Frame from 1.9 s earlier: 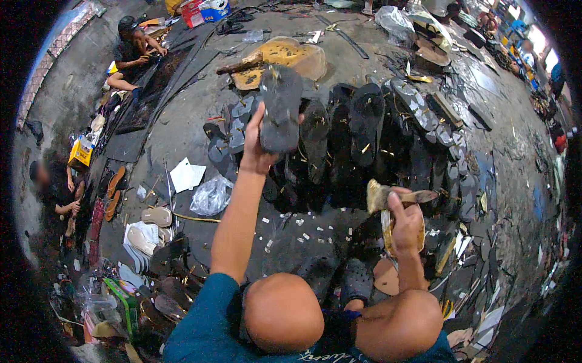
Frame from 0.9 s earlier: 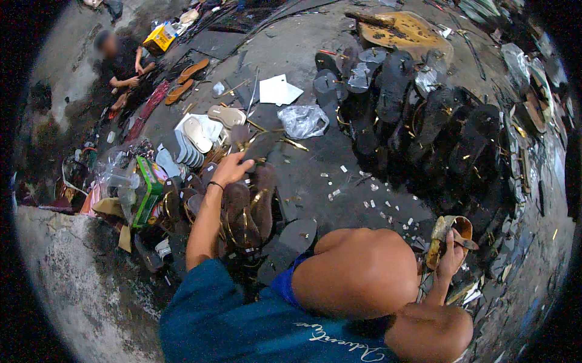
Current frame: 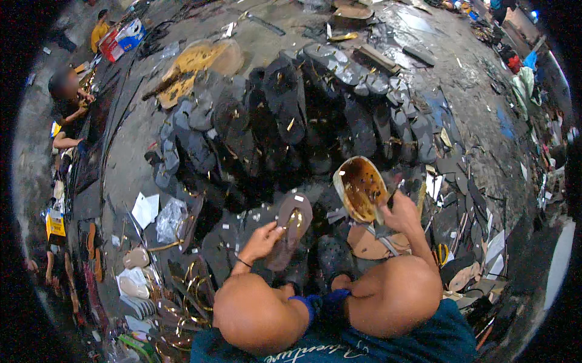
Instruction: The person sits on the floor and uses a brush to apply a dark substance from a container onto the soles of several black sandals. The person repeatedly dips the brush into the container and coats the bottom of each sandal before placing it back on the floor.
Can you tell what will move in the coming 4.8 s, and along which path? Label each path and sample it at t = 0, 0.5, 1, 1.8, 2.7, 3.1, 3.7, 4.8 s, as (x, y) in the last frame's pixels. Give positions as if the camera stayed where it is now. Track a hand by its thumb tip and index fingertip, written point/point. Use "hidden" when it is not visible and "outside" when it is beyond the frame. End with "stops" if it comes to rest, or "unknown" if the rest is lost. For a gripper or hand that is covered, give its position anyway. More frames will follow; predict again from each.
wooden-handled glue brush: (393, 195) (384, 184) (324, 161) (348, 159) (325, 159) (319, 200) (413, 176) (298, 168)
black-soled sandal with gold straps: (289, 230) (278, 224) (285, 212) (278, 242) (259, 156) (273, 133) (417, 129) (417, 129)
black-soled sandal with gold straps: hidden hidden hidden hidden hidden hidden (202, 229) (271, 211)
left hand: (281, 230)/(279, 225) (303, 235)/(299, 216) (265, 183)/(281, 176) (250, 218)/(277, 222) (232, 158)/(265, 154) (264, 168)/(277, 156) (208, 234)/(202, 220) (248, 187)/(266, 176)
right hand: (381, 201)/(389, 194) (378, 188)/(371, 182) (312, 167)/(316, 159) (342, 158)/(334, 154) (312, 162)/(315, 155) (308, 201)/(307, 199) (408, 170)/(405, 171) (284, 177)/(286, 165)

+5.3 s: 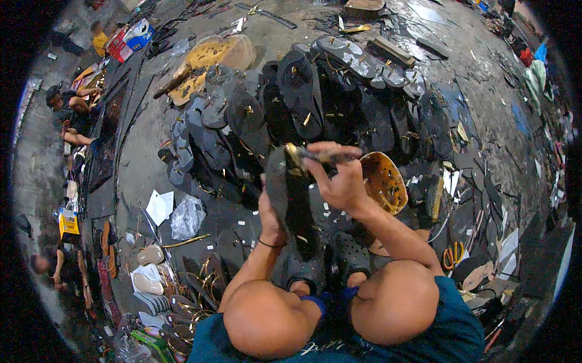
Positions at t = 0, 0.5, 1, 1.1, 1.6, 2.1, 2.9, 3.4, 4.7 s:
wooden-handled glue brush: (320, 156) (346, 150) (297, 179) (290, 182) (277, 198) (295, 110) (391, 164) (414, 192) (318, 171)
black-soled sandal with gold straps: (293, 201) (288, 242) (266, 158) (263, 157) (264, 160) (245, 73) (262, 79) stops
black-soled sandal with gold straps: hidden hidden hidden hidden hidden hidden (186, 260) (286, 221) (280, 192)
left hand: (259, 182)/(283, 172) (273, 232)/(295, 234) (241, 162)/(295, 154) (244, 160)/(289, 156) (235, 163)/(274, 158) (237, 213)/(226, 199) (187, 269)/(179, 263) (292, 253)/(280, 230) (246, 179)/(269, 169)
right hand: (305, 167)/(311, 153) (343, 149)/(335, 144) (282, 197)/(284, 186) (275, 195)/(277, 180) (273, 206)/(273, 197) (283, 101)/(280, 108) (387, 167)/(393, 163) (404, 201)/(412, 194) (306, 172)/(301, 169)

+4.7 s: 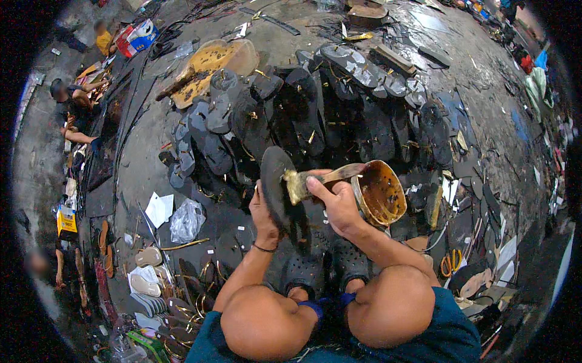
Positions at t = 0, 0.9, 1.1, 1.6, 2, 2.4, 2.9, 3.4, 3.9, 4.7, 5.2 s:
wooden-handled glue brush: (323, 179) (324, 164) (309, 192) (337, 190) (360, 93) (408, 144) (406, 195) (363, 182) (329, 168) (322, 181) (310, 186)
black-soled sandal with gold straps: (285, 198) (274, 166) (266, 163) (261, 151) (333, 59) (329, 66) stops
black-soled sandal with gold straps: hidden hidden hidden hidden hidden (211, 267) (270, 223) (295, 224) (306, 217) (284, 208) (271, 171)
left hand: (251, 184)/(274, 175) (258, 164)/(292, 164) (241, 162)/(271, 155) (232, 156)/(269, 146) (237, 275)/(207, 255) (232, 275)/(197, 257) (272, 246)/(252, 226) (285, 193)/(295, 186) (277, 194)/(294, 186) (258, 191)/(278, 184) (241, 172)/(274, 163)
right hand: (310, 180)/(305, 176) (302, 182)/(304, 171) (301, 194)/(304, 183) (319, 197)/(319, 196) (353, 81)/(352, 87) (392, 142)/(392, 142) (399, 202)/(407, 195) (347, 193)/(351, 181) (314, 184)/(317, 173) (315, 179)/(313, 173) (306, 184)/(307, 178)

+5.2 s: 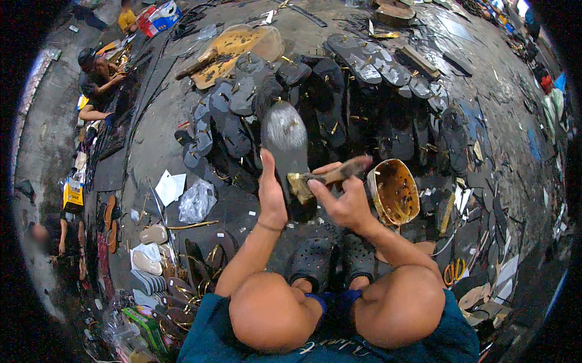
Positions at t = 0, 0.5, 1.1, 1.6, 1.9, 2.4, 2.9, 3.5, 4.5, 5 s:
wooden-handled glue brush: (327, 177) (326, 181) (379, 166) (408, 177) (397, 179) (424, 211) (375, 186) (339, 177) (356, 158) (347, 161)
black-soled sandal with gold straps: (287, 159) (281, 149) (216, 186) (213, 188) stops
black-soled sandal with gold straps: hidden hidden hidden hidden (213, 260) (263, 223) (301, 217) (301, 199) (288, 150) (284, 152)
left hand: (258, 157)/(292, 151) (256, 144)/(290, 138) (204, 199)/(216, 188) (210, 222)/(203, 217) (216, 265)/(206, 259) (262, 247)/(254, 234) (294, 192)/(300, 184) (291, 180)/(306, 172) (257, 148)/(306, 141) (249, 147)/(284, 141)
right hand: (324, 175)/(325, 169) (324, 178)/(326, 169) (366, 170)/(364, 162) (397, 180)/(397, 176) (396, 180)/(404, 179) (412, 220)/(422, 214) (363, 194)/(365, 183) (324, 185)/(329, 175) (330, 168)/(334, 160) (336, 167)/(339, 162)

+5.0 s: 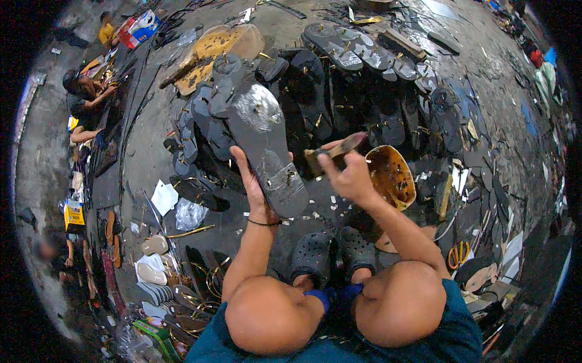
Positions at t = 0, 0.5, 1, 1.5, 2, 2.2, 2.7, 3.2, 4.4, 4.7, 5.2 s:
wooden-handled glue brush: (334, 152) (329, 194) (322, 201) (332, 197) (320, 203) (326, 195) (334, 172) (392, 95) (411, 181) (416, 167) (321, 150)
black-soled sandal with gold straps: (267, 150) (277, 136) (275, 143) (286, 137) (270, 143) (255, 142) (250, 150) (358, 42) (252, 62) stops
black-soled sandal with gold straps: hidden hidden hidden hidden hidden hidden hidden (221, 271) (282, 229) (287, 230) (294, 194)
left hand: (230, 149)/(266, 138) (255, 158)/(276, 145) (264, 159)/(284, 149) (275, 168)/(282, 155) (236, 159)/(275, 142) (220, 158)/(264, 141) (231, 162)/(271, 148) (233, 272)/(211, 257) (291, 240)/(284, 222) (281, 201)/(292, 195) (261, 175)/(278, 164)
right hand: (322, 160)/(326, 154) (313, 193)/(306, 192) (309, 198)/(301, 199) (318, 194)/(309, 195) (303, 208)/(299, 206) (311, 199)/(311, 194) (310, 189)/(310, 183) (375, 88)/(374, 86) (405, 187)/(409, 182) (407, 170)/(399, 168) (313, 168)/(314, 159)

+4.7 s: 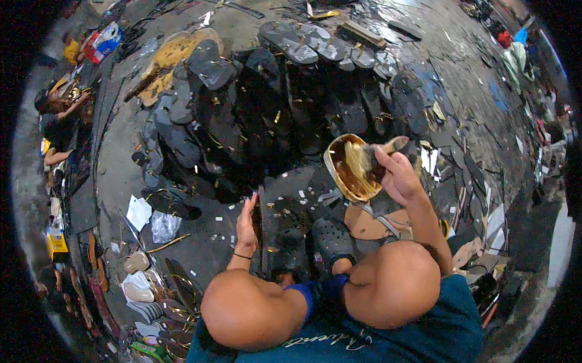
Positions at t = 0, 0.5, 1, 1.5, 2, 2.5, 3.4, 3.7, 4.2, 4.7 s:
wooden-handled glue brush: (382, 152) (283, 144) (296, 143) (290, 148) (285, 141) (280, 167) (393, 74) (397, 114) (388, 169) (276, 159)
black-soled sandal with gold straps: (260, 229) (262, 192) (258, 183) (238, 191) (240, 148) (219, 156) (385, 54) (388, 64) stops
black-soled sandal with gold straps: hidden hidden hidden hidden hidden hidden hidden (194, 274) (236, 229) (257, 205)
left hand: (251, 201)/(261, 193) (228, 177)/(243, 163) (216, 171)/(239, 158) (209, 181)/(239, 168) (202, 155)/(241, 140) (195, 163)/(233, 150) (192, 277)/(178, 275) (190, 273)/(187, 265) (242, 249)/(232, 240) (239, 182)/(256, 171)
right hand: (373, 155)/(365, 155) (276, 163)/(276, 154) (277, 153)/(278, 145) (286, 148)/(280, 149) (265, 163)/(267, 154) (273, 180)/(274, 175) (399, 64)/(399, 71) (389, 115)/(389, 114) (378, 182)/(389, 177) (275, 172)/(275, 161)

